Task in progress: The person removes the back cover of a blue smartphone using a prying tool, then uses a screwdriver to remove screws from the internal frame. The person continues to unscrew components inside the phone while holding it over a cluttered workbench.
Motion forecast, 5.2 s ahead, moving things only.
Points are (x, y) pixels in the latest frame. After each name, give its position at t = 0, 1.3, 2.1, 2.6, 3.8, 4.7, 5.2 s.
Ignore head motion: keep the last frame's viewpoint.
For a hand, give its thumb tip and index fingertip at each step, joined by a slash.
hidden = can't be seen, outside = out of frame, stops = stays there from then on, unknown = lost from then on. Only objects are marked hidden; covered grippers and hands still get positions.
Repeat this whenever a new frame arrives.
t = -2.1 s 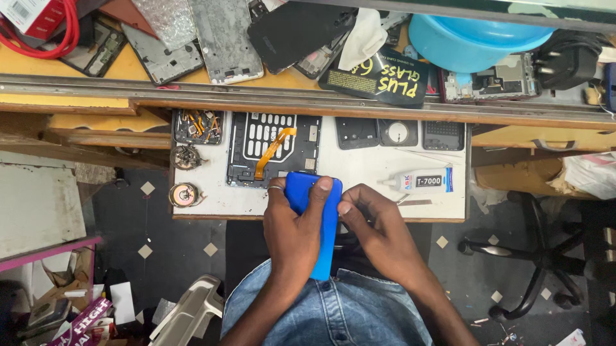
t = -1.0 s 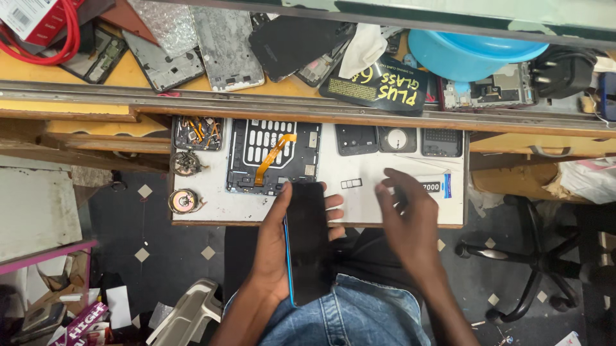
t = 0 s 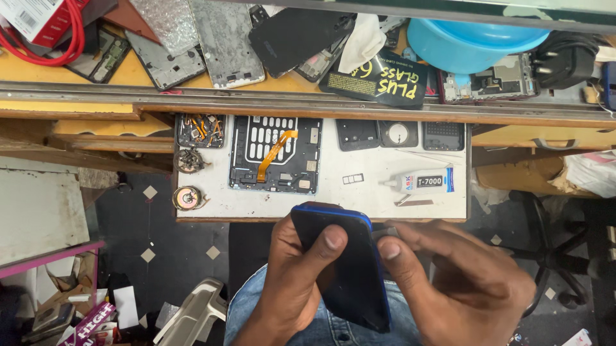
smartphone body: (342, 267) (323, 238) (318, 240) (306, 229) (298, 222) (287, 222) (283, 224)
small metal prying tool: (384, 233) (368, 241) (368, 250) (370, 262) (374, 273) (372, 263) (368, 259)
left hand: (338, 232)/(347, 221) (297, 194)/(314, 195) (281, 189)/(308, 194) (273, 187)/(296, 186) (251, 172)/(275, 169) (246, 183)/(266, 181) (244, 187)/(258, 179)
right hand: (385, 240)/(396, 222) (375, 252)/(378, 239) (376, 259)/(376, 249) (375, 268)/(379, 257) (383, 275)/(381, 268) (376, 267)/(381, 255) (370, 264)/(379, 253)

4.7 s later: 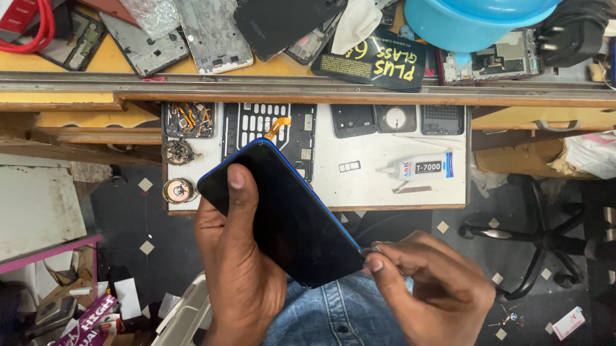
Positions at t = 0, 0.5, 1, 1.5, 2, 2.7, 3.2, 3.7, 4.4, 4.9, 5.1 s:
smartphone body: (281, 213) (276, 216) (267, 219) (295, 214) (361, 292) (377, 315) (374, 324) (377, 317) (368, 328) (347, 328) (321, 322)
small metal prying tool: (370, 252) (365, 248) (359, 250) (381, 265) (391, 272) (408, 282) (401, 307) (430, 287) (411, 315) (410, 306) (383, 300)
left hand: (236, 174)/(258, 171) (233, 178)/(249, 169) (217, 181)/(236, 177) (230, 170)/(260, 163) (338, 312)/(339, 273) (382, 319)/(378, 290) (390, 335)/(368, 318) (387, 319)/(370, 291) (384, 334)/(348, 305) (334, 282)/(321, 291) (303, 274)/(305, 297)
right hand: (374, 256)/(379, 244) (368, 253)/(376, 242) (363, 256)/(363, 248) (390, 267)/(385, 260) (388, 250)/(390, 237) (427, 289)/(419, 276) (398, 333)/(397, 323) (442, 289)/(434, 281) (411, 310)/(410, 297) (427, 305)/(415, 296) (397, 301)/(388, 290)

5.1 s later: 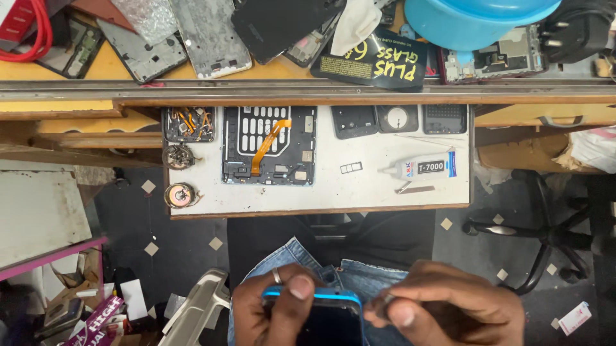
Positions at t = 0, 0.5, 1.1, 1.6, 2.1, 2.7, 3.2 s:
smartphone body: (325, 325) (306, 300) (317, 294) (319, 300) (327, 303) (279, 254) (266, 258)
blue phone back cover: hidden hidden (333, 289) (330, 297) (376, 317) (448, 291) (350, 172)
left hand: (306, 277)/(309, 300) (253, 252)/(291, 260) (292, 218)/(321, 227) (294, 225)/(365, 235) (313, 228)/(354, 233) (228, 197)/(289, 169) (214, 213)/(269, 192)
right hand: (401, 305)/(391, 293) (345, 296)/(350, 287) (386, 259)/(381, 250) (336, 306)/(328, 230) (379, 337)/(374, 293) (501, 308)/(471, 291) (382, 213)/(363, 197)

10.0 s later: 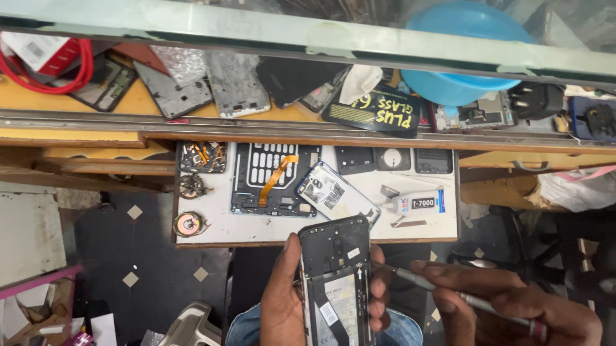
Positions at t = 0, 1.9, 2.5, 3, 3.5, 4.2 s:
smartphone body: (338, 286) hidden hidden (289, 222) (305, 243) (311, 243)
silver precision screwdriver: (460, 298) hidden hidden hidden (375, 221) (379, 216)

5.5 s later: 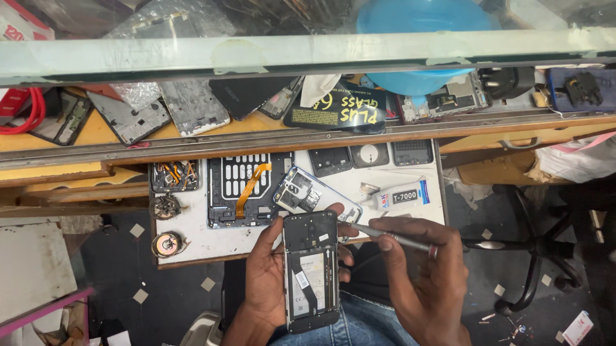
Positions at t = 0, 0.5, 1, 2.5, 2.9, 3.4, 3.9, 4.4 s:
silver precision screwdriver: (390, 237) (383, 239) (373, 232) (375, 206) (377, 210) (376, 211) stops
left hand: (277, 217)/(341, 211) (281, 219)/(340, 207) (286, 214)/(339, 206) (283, 205)/(337, 202) (286, 207)/(338, 204) (287, 209)/(339, 204) (288, 209)/(340, 205) (292, 210)/(342, 206)
right hand: (386, 240)/(405, 226) (377, 240)/(399, 229) (366, 243)/(369, 230) (373, 206)/(389, 193) (376, 212)/(393, 197) (375, 210)/(393, 198) (374, 211)/(391, 198) (367, 215)/(380, 193)

